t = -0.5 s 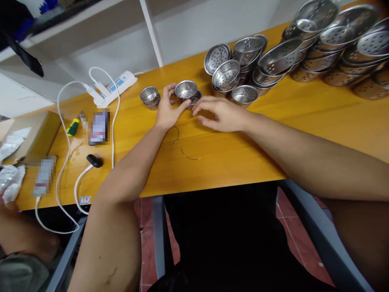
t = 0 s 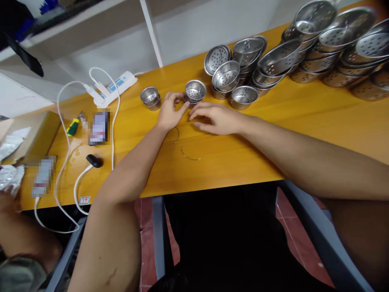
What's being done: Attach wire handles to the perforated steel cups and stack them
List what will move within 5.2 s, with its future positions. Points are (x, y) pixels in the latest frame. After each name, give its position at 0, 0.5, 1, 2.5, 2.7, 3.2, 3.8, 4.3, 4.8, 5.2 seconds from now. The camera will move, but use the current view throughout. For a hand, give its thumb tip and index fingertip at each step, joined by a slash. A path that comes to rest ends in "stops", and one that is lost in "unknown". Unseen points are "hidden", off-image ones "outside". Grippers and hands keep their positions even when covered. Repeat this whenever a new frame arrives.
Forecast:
perforated steel cup: (194, 92) (202, 80) stops
perforated steel cup: (192, 102) (199, 95) (199, 95) (199, 95) (199, 95) (199, 95) (199, 95) (199, 95) (199, 95) hidden
perforated steel cup: (150, 96) (150, 96) (152, 93) (161, 95) (161, 95) (156, 91) (165, 87) (182, 96) (184, 92) (190, 98)
perforated steel cup: (154, 106) hidden hidden (167, 107) (168, 106) (165, 101) stops
curved wire handle: (178, 134) (178, 134) (178, 134) (200, 128) (209, 134) (206, 131) (201, 107) (211, 92) (211, 91) (207, 94)
left hand: (190, 105)/(185, 97) (178, 91)/(167, 79) (161, 92)/(143, 85) (170, 98)/(155, 82) (169, 96)/(157, 82) (168, 94)/(149, 79) (178, 95)/(154, 71) (194, 104)/(176, 86) (192, 106)/(175, 81) (198, 111)/(187, 85)
right hand: (194, 126)/(189, 124) (196, 124)/(189, 112) (195, 128)/(189, 122) (210, 137)/(209, 137) (217, 138)/(217, 139) (215, 137)/(215, 135) (203, 109)/(201, 109) (202, 91)/(202, 88) (203, 89)/(204, 86) (198, 91)/(199, 91)

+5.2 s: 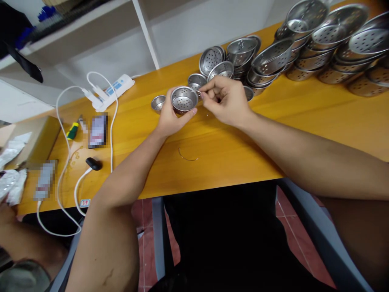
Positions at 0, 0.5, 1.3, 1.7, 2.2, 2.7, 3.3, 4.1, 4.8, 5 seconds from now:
perforated steel cup: (184, 101) (190, 103) (191, 106) (192, 107) (188, 104) (189, 105) (188, 104) (186, 103) (188, 101) (185, 94)
curved wire handle: (201, 96) (200, 95) (196, 98) (195, 98) (194, 101) (194, 103) hidden hidden hidden hidden
left hand: (194, 112)/(182, 87) (202, 124)/(189, 90) (199, 124)/(193, 92) (200, 124)/(194, 95) (197, 120)/(195, 97) (198, 120)/(195, 97) (194, 116)/(189, 94) (193, 117)/(188, 89) (194, 116)/(188, 88) (192, 110)/(181, 83)
right hand: (193, 93)/(194, 92) (193, 95)/(195, 96) (190, 101)/(194, 99) (189, 98)/(193, 100) (193, 110)/(198, 105) (191, 114)/(198, 109) (189, 117)/(193, 98) (189, 119)/(189, 110) (191, 115)/(184, 106) (192, 103)/(186, 103)

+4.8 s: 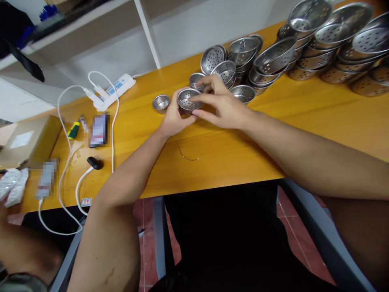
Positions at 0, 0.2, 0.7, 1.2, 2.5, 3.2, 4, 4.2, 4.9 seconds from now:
perforated steel cup: (189, 101) (186, 94) (201, 73) (198, 76) stops
perforated steel cup: (160, 103) (160, 103) (160, 103) (165, 101) (177, 101) (172, 96) (173, 101) (175, 97) (187, 103)
curved wire handle: (187, 158) (187, 158) (187, 158) (187, 158) (201, 134) (194, 120) (197, 91) (200, 92) (198, 95)
left hand: (195, 116)/(189, 87) (193, 110)/(183, 82) (178, 100)/(168, 83) (172, 110)/(158, 90) (188, 109)/(175, 88) (186, 104)/(170, 85) (190, 107)/(173, 90) (189, 105)/(174, 83) (200, 115)/(186, 90)
right hand: (193, 115)/(186, 106) (194, 102)/(187, 102) (199, 85)/(197, 80) (197, 94)/(192, 78) (212, 139)/(212, 141) (203, 131)/(205, 128) (199, 97)/(196, 98) (201, 93)/(201, 97) (190, 101)/(198, 99)

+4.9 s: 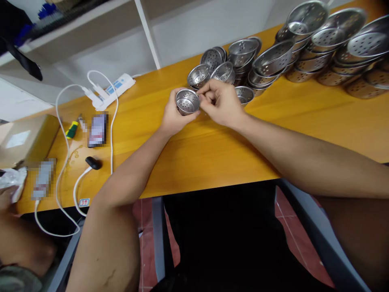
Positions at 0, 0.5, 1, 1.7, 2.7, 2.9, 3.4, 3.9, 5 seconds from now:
perforated steel cup: (187, 102) (190, 104) (186, 103) (189, 104) (187, 103) (188, 103) (218, 45) (212, 63) (217, 69)
left hand: (199, 115)/(186, 90) (203, 122)/(190, 93) (196, 116)/(192, 96) (200, 119)/(193, 97) (196, 117)/(188, 91) (195, 118)/(187, 91) (188, 107)/(179, 86) (187, 107)/(179, 88) (190, 111)/(183, 90)
right hand: (190, 101)/(197, 99) (190, 100)/(196, 97) (193, 107)/(195, 103) (193, 109)/(199, 104) (191, 119)/(187, 111) (191, 118)/(186, 110) (220, 65)/(210, 67) (218, 72)/(212, 72) (191, 118)/(181, 115)

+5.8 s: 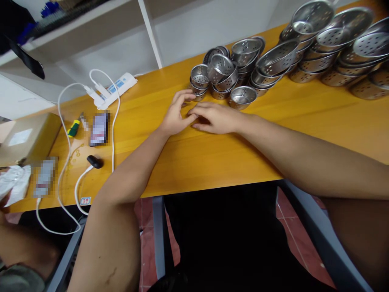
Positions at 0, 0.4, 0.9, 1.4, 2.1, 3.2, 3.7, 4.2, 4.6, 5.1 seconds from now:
perforated steel cup: (220, 69) (220, 69) (220, 69) (220, 69) (220, 69) (220, 69) (220, 69) (220, 69) (219, 68) (205, 68)
perforated steel cup: (243, 97) (243, 97) (240, 100) (238, 102) (197, 111) (195, 104) (168, 93) (144, 98) (141, 100) (141, 100)
curved wire handle: hidden hidden hidden hidden hidden (197, 107) (194, 125) (192, 135) (195, 132) (195, 132)
left hand: (195, 116)/(195, 99) (196, 118)/(200, 107) (183, 115)/(194, 114) (181, 116)/(192, 115) (200, 123)/(202, 98) (203, 114)/(199, 92) (178, 99)/(161, 85) (151, 102)/(135, 91) (172, 95)/(155, 74) (193, 108)/(176, 74)
right hand: (195, 126)/(190, 121) (196, 130)/(189, 124) (206, 98)/(198, 96) (242, 108)/(248, 110) (195, 125)/(194, 123) (185, 109)/(209, 114) (193, 130)/(199, 130) (196, 138)/(193, 138) (215, 78)/(213, 73) (206, 89)/(200, 89)

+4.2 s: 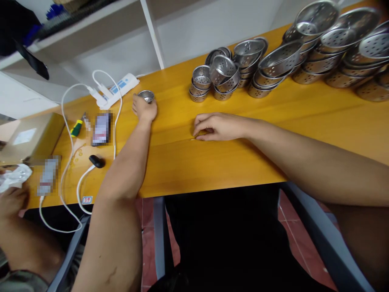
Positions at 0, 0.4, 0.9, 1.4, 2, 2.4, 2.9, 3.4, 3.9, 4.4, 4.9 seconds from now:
perforated steel cup: (222, 70) (221, 69) (207, 69) (193, 103) (193, 102) (145, 84) (142, 92) stops
perforated steel cup: (229, 84) (229, 84) (229, 84) (229, 84) (229, 84) (229, 84) (229, 84) (229, 84) (227, 75) (196, 86) (195, 100)
curved wire handle: hidden hidden hidden hidden (195, 106) hidden hidden hidden (203, 131) stops
left hand: (153, 103)/(137, 92) (174, 96)/(157, 75) (194, 109)/(178, 75) (198, 114)/(197, 92) (199, 115)/(196, 90) (158, 84)/(141, 79) (149, 94)/(135, 88) (150, 95)/(134, 88) (175, 95)/(161, 73) (199, 113)/(187, 78) (196, 114)/(195, 85)
right hand: (197, 139)/(194, 139) (217, 79)/(215, 74) (208, 90)/(202, 90) (192, 115)/(196, 118) (191, 109)/(199, 113) (193, 137)/(194, 137) (195, 135)/(195, 136) (193, 136)/(192, 133) (223, 87)/(215, 77) (199, 105)/(194, 105) (190, 119)/(189, 112)

